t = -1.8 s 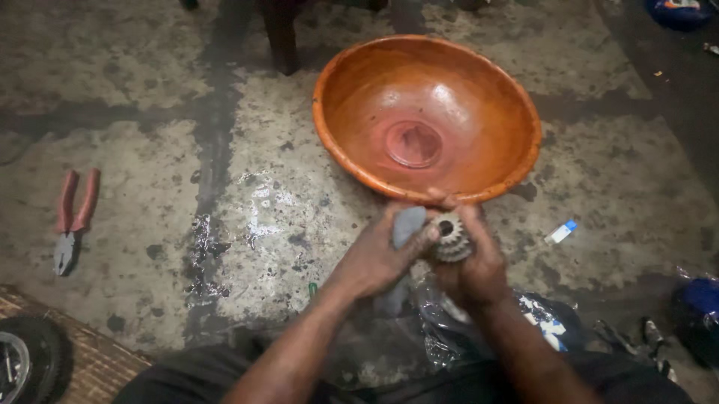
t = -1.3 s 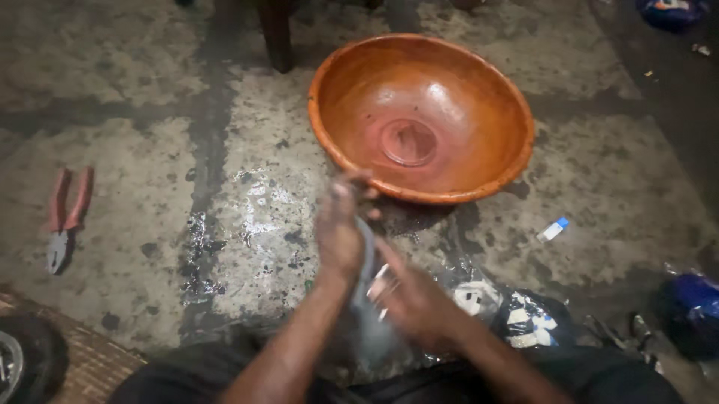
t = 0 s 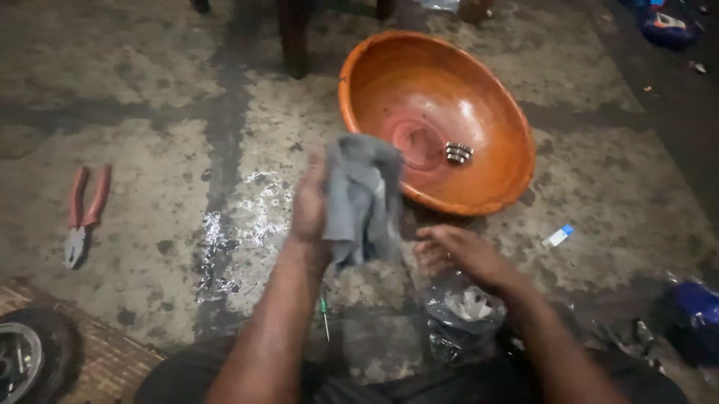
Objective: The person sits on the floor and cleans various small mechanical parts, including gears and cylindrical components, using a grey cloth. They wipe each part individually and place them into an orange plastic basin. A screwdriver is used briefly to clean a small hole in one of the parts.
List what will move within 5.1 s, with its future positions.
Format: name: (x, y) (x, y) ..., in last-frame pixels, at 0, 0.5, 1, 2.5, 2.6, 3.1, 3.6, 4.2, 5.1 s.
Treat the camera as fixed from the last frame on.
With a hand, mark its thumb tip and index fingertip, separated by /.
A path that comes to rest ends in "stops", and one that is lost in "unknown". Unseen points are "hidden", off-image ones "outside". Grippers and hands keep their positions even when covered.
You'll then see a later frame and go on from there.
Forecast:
grey cloth: (362, 200) (337, 194) (398, 207) (366, 197) (350, 186) (389, 211) (345, 182) (368, 166) (411, 213)
dark metal chain: hidden hidden (436, 231) (396, 215) (408, 217) (469, 188) (458, 163) stops
left hand: (315, 156)/(363, 162) (292, 166)/(316, 153) (397, 215)/(417, 192) (358, 156)/(357, 167) (334, 148)/(350, 164) (386, 187)/(388, 167) (308, 138)/(329, 137) (370, 168)/(377, 165) (424, 205)/(421, 192)
right hand: (436, 230)/(418, 235) (414, 256)/(414, 243) (454, 223)/(450, 218) (441, 218)/(432, 232) (449, 214)/(442, 227) (525, 167)/(518, 175) (412, 225)/(427, 236) (366, 196)/(386, 179) (425, 240)/(421, 201)

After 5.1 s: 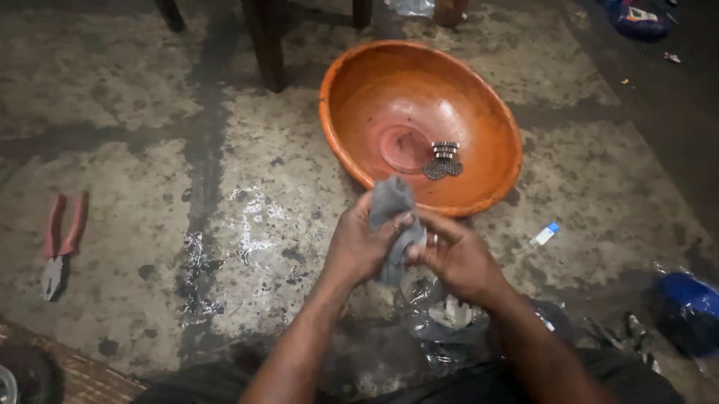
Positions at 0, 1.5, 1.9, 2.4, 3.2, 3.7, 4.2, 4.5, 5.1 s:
grey cloth: (394, 224) (426, 211) (482, 201) (499, 181) (432, 222) (437, 212) (453, 216) (392, 247) (409, 223)
slotted silver disc: (430, 239) (389, 211) (403, 223) (449, 260) hidden hidden (359, 236) (366, 243) (381, 258)
left hand: (406, 215)/(403, 202) (395, 221)/(416, 214) (395, 218)/(419, 213) (440, 244)/(457, 255) (397, 210)/(412, 236) (396, 207)/(421, 214) (342, 192)/(371, 201) (358, 203)/(416, 192) (365, 202)/(401, 179)
right hand: (410, 251)/(404, 211) (431, 221)/(436, 197) (482, 197)/(475, 181) (478, 177)/(485, 182) (419, 230)/(417, 208) (428, 206)/(425, 193) (443, 226)/(438, 211) (393, 257)/(399, 231) (411, 265)/(412, 226)

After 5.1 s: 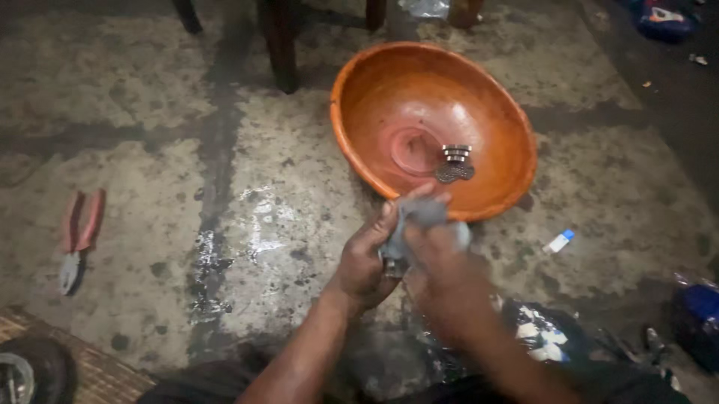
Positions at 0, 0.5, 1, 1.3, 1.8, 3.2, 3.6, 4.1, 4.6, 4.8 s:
grey cloth: (421, 228) (401, 248) (384, 310) (455, 275) (451, 282) (446, 262) (426, 241) (432, 340) (435, 320) (432, 337)
slotted silver disc: (392, 263) (391, 262) (390, 262) (386, 254) (433, 260) (423, 254) (414, 253) (403, 251) (455, 139) (455, 139)
left hand: (377, 206)/(414, 184) (383, 216)/(410, 178) (378, 228)/(400, 171) (392, 235)/(406, 161) (441, 243)/(457, 242) (403, 223)/(450, 225) (403, 224)/(440, 233) (375, 202)/(404, 220) (326, 199)/(335, 208) (154, 295)/(174, 287)
right hand: (422, 271)/(425, 231) (393, 275)/(399, 252) (391, 295)/(396, 273) (445, 275)/(435, 249) (453, 241)/(461, 230) (468, 232)/(459, 221) (424, 251)/(431, 232) (408, 277)/(400, 270) (418, 259)/(403, 263) (428, 326)/(409, 306)

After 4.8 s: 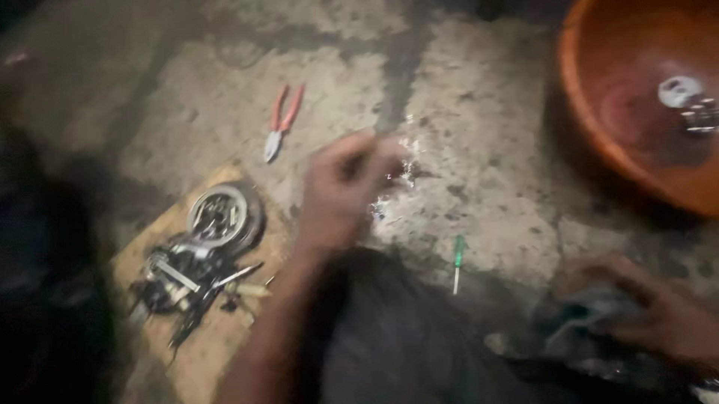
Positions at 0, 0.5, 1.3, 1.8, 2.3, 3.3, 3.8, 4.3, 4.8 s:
grey cloth: (584, 320) (628, 295) (596, 248) (677, 278) (680, 237) (680, 252) (649, 245) (643, 231) (644, 211)
long steel bolt: hidden hidden hidden (694, 200) (691, 160) (710, 204) (677, 206) (674, 193) (677, 171)
cardboard sheet with engine parts: (202, 286) (202, 286) (202, 286) (202, 286) (202, 286) (202, 286) (271, 206) (319, 217) (383, 157)
red-handled pliers: (281, 123) (281, 123) (281, 123) (281, 123) (281, 123) (281, 123) (281, 123) (281, 123) (301, 74)
left hand: (385, 159)/(394, 160) (231, 303)/(226, 284) (277, 207)/(262, 184) outside outside/(707, 170) (413, 167)/(406, 170) (304, 247)/(309, 231) (344, 174)/(330, 179) (439, 107)/(420, 119)
right hand: (584, 308)/(566, 279) (638, 262)/(640, 262) (668, 233)/(665, 229) outside (662, 270)/(642, 244) outside outside/(691, 216) outside/(692, 206) (716, 188)/(690, 182)

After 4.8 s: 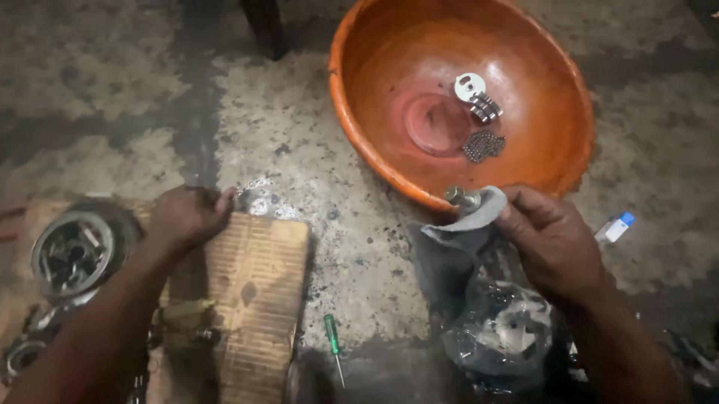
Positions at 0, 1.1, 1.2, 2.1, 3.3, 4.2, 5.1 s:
grey cloth: (455, 249) (502, 225) (488, 253) (524, 211) (563, 234) (522, 253) (586, 242)
long steel bolt: (463, 199) (484, 207) (474, 228) hidden (508, 221) (500, 233) (523, 219)
cardboard sheet with engine parts: (157, 314) (241, 315) stops
red-handled pliers: (11, 226) hidden hidden (45, 346) stops
left hand: (231, 191)/(221, 207) (491, 206)/(491, 195) (487, 226)/(492, 218) (499, 217)/(503, 221) (491, 230)/(498, 196) (509, 228)/(511, 206) (509, 212)/(506, 201)
right hand: (497, 208)/(477, 204) (507, 225)/(508, 214) (512, 223)/(494, 217) (527, 222)/(525, 216) (586, 224)/(563, 198) (548, 245)/(528, 213) (591, 211)/(561, 195)

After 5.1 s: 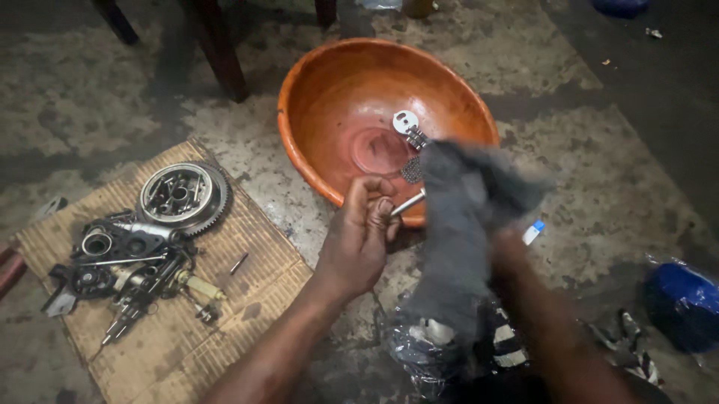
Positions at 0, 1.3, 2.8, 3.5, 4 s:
grey cloth: (466, 224) (414, 241) (457, 221) (406, 241) (482, 204)
long steel bolt: (404, 205) (354, 177) (398, 200) (376, 184) (398, 193)
left hand: (391, 200)/(393, 193) (359, 179)/(362, 171) (392, 212)/(394, 193) (388, 191)/(365, 156) (374, 193)/(379, 178)
right hand: (465, 199)/(447, 189) (445, 200)/(431, 206) (486, 183)/(466, 161) (416, 220)/(419, 181) (517, 169)/(492, 164)

